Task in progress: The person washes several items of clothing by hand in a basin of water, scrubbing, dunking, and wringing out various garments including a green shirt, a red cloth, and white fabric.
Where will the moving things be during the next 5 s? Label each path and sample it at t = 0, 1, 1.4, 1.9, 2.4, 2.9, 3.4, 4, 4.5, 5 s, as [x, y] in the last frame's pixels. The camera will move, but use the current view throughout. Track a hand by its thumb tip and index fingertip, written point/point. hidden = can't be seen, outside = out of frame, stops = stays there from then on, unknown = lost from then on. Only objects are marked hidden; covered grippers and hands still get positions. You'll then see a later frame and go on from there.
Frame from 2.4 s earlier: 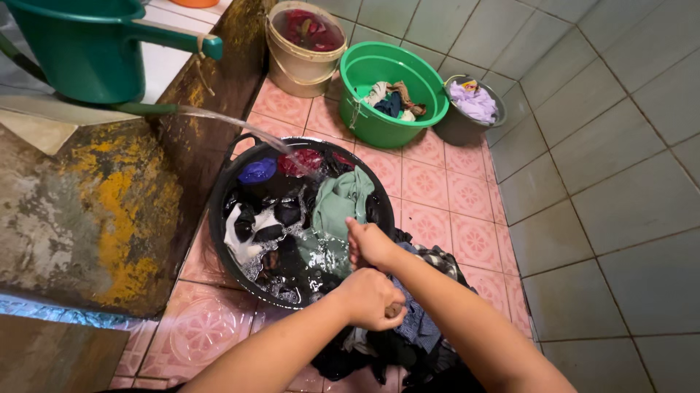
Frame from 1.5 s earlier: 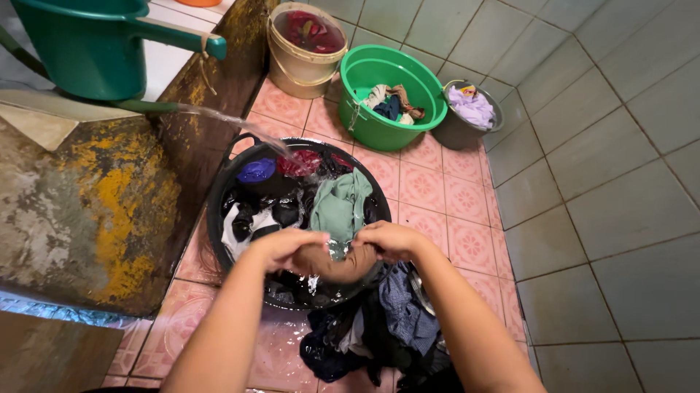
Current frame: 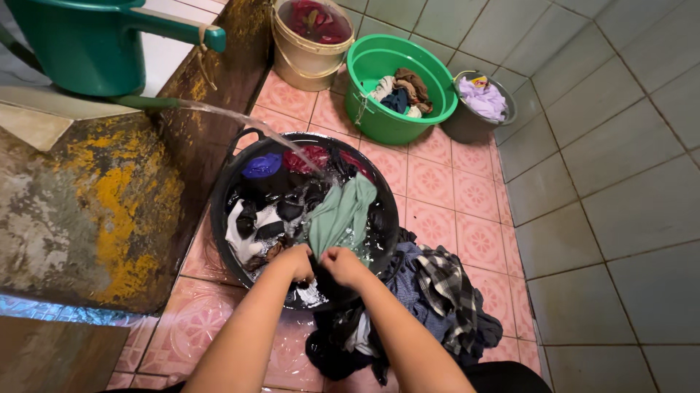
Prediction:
light green garment: [340, 216] [323, 227] [335, 227] [352, 234] [333, 230] [322, 241] [316, 249] [323, 232] [321, 250] [320, 265]
left hand: [309, 283]/[306, 255] [323, 196]/[318, 190] [315, 225]/[286, 203] [329, 226]/[321, 229] [274, 182]/[272, 189] [315, 270]/[316, 258] [303, 278]/[288, 258] [298, 197]/[302, 200] [300, 261]/[299, 250] [294, 270]/[292, 269]
right hand: [326, 260]/[326, 259] [344, 249]/[341, 241] [366, 220]/[362, 227] [369, 232]/[371, 213] [393, 222]/[391, 214] [340, 258]/[339, 243] [331, 270]/[331, 265] [345, 244]/[351, 253] [344, 264]/[339, 246] [342, 278]/[338, 272]

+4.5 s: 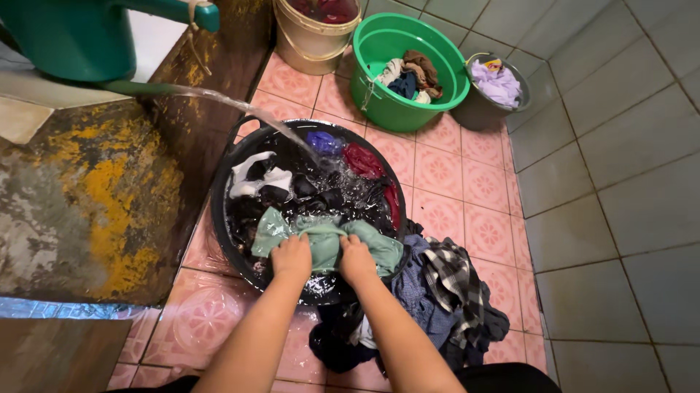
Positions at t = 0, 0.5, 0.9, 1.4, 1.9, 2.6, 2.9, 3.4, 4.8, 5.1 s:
light green garment: [324, 241] [323, 256] [343, 221] [346, 158] [340, 233] [347, 226] [332, 227] [342, 237] [353, 231] [357, 229]
left hand: [302, 252]/[302, 241] [296, 261]/[294, 260] [342, 180]/[341, 157] [345, 203]/[328, 168] [338, 211]/[320, 134] [356, 261]/[338, 198] [338, 235]/[341, 227] [342, 260]/[339, 234] [338, 229]/[363, 183] [342, 225]/[371, 190]
right hand: [347, 255]/[342, 237] [345, 269]/[341, 263] [364, 202]/[358, 175] [389, 129]/[385, 114] [379, 229]/[387, 207] [340, 211]/[351, 188] [366, 215]/[373, 162] [362, 223]/[351, 203] [356, 245]/[359, 219] [353, 248]/[352, 206]

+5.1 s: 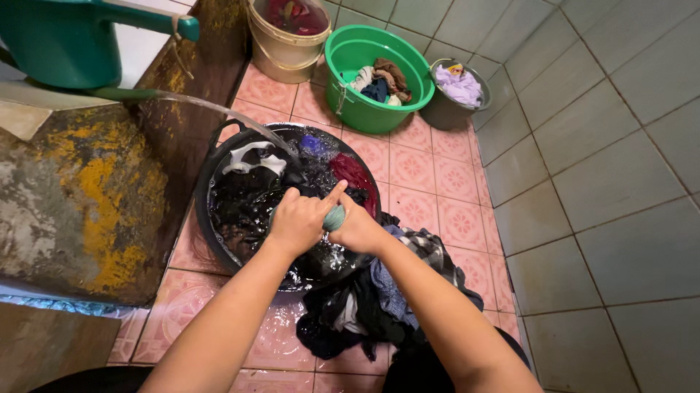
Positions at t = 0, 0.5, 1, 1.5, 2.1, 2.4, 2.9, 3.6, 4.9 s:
light green garment: [332, 218] [305, 187] [324, 189] [331, 203] [338, 201] [366, 223] [378, 273] hidden [404, 76]
left hand: [319, 216]/[343, 181] [315, 185]/[292, 176] [337, 200]/[337, 195] [337, 217]/[326, 192] [343, 195]/[338, 190] [378, 237]/[370, 200] [379, 292]/[384, 266] [365, 281]/[378, 273] [326, 202]/[321, 193]
right hand: [330, 236]/[328, 198] [303, 257]/[328, 211] [310, 239]/[306, 227] [317, 258]/[312, 244] [381, 193]/[370, 194] [368, 186]/[362, 195] [329, 196]/[341, 216] [319, 211]/[327, 226] [433, 115]/[466, 86]

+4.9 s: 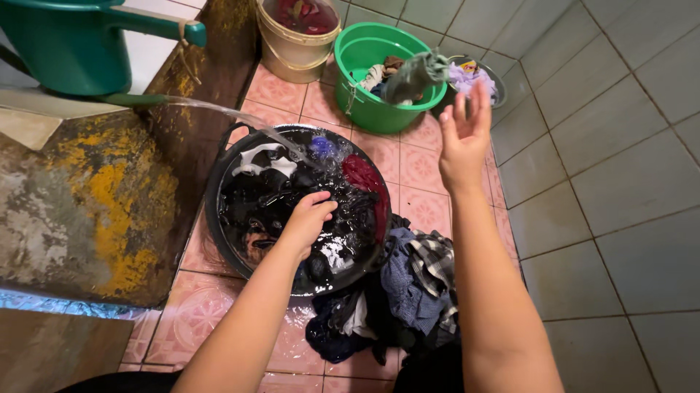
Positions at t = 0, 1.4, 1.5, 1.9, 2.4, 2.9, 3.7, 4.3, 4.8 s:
light green garment: [416, 76] [387, 93] stops
dark red cloth: [363, 177] [331, 220] [330, 224] [319, 243] [314, 246] [314, 242] [344, 211] stops
dark gray garment with white label: hidden [308, 258] [309, 268] [292, 278] [290, 264] [284, 253] [276, 211] [301, 217] [327, 235]
left hand: [335, 205]/[330, 195] [306, 229]/[300, 227] [315, 239]/[307, 240] [289, 251]/[289, 250] [290, 246]/[292, 235] [285, 228]/[282, 231] [274, 169]/[282, 169] [268, 177]/[273, 176] [332, 246]/[328, 226]
right hand: [445, 117]/[481, 87] [316, 258]/[315, 253] [318, 263]/[315, 257] [330, 269]/[338, 243] [319, 269]/[318, 243] [352, 213]/[358, 213] [326, 247]/[328, 220] [350, 224]/[350, 215] [332, 213]/[327, 220]

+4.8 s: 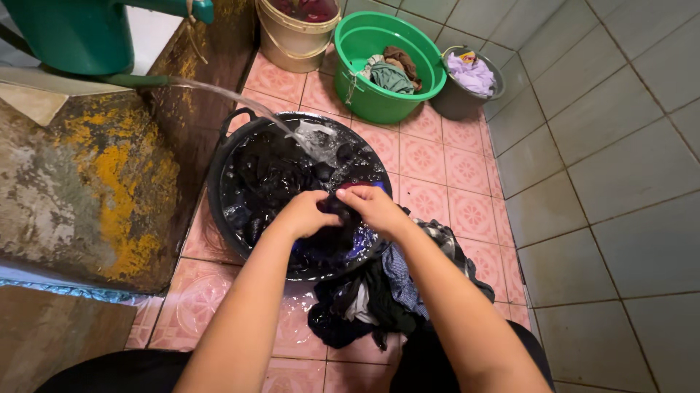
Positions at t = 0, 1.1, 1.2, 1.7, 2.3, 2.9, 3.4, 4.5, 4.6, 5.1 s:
dark gray garment with white label: [334, 216] [345, 201] [337, 202] [354, 182] [336, 204] [334, 205] [362, 204] [362, 202] [371, 198] [322, 219]
left hand: [339, 227]/[334, 209] [313, 185]/[319, 187] [311, 176]/[317, 178] [296, 185]/[290, 172] [320, 192]/[317, 180] [297, 178]/[311, 179] [330, 192]/[350, 203] [327, 189]/[343, 201] [349, 221]/[342, 226] [302, 220]/[301, 208]
right hand: [339, 194]/[334, 201] [390, 199]/[370, 189] [377, 210]/[360, 196] [412, 169]/[403, 169] [368, 201]/[362, 199] [378, 209]/[359, 217] [413, 158]/[401, 167] [406, 164]/[393, 172] [395, 176]/[386, 195] [346, 243]/[348, 238]

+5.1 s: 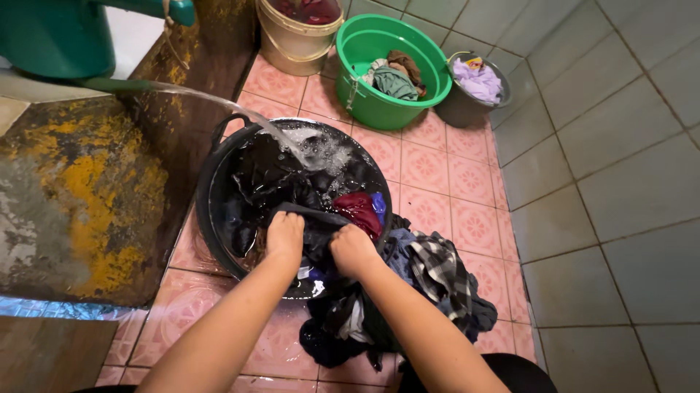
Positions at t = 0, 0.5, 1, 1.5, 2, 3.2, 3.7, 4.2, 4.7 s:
dark gray garment with white label: [316, 231] [310, 241] [311, 235] [336, 195] [311, 222] [349, 207] [340, 216] [347, 210] [360, 226]
left hand: [295, 231]/[295, 219] [287, 271]/[274, 250] [288, 246]/[280, 242] [300, 191]/[284, 179] [285, 229]/[286, 227] [332, 179]/[324, 167] [323, 184]/[336, 202] [312, 214]/[324, 203] [349, 215]/[362, 210]
right hand: [340, 257]/[342, 252] [340, 253]/[346, 257] [340, 250]/[329, 248] [389, 184]/[402, 187] [334, 240]/[334, 229] [383, 200]/[393, 184] [346, 201]/[353, 198] [367, 186]/[368, 187] [392, 178]/[352, 182]

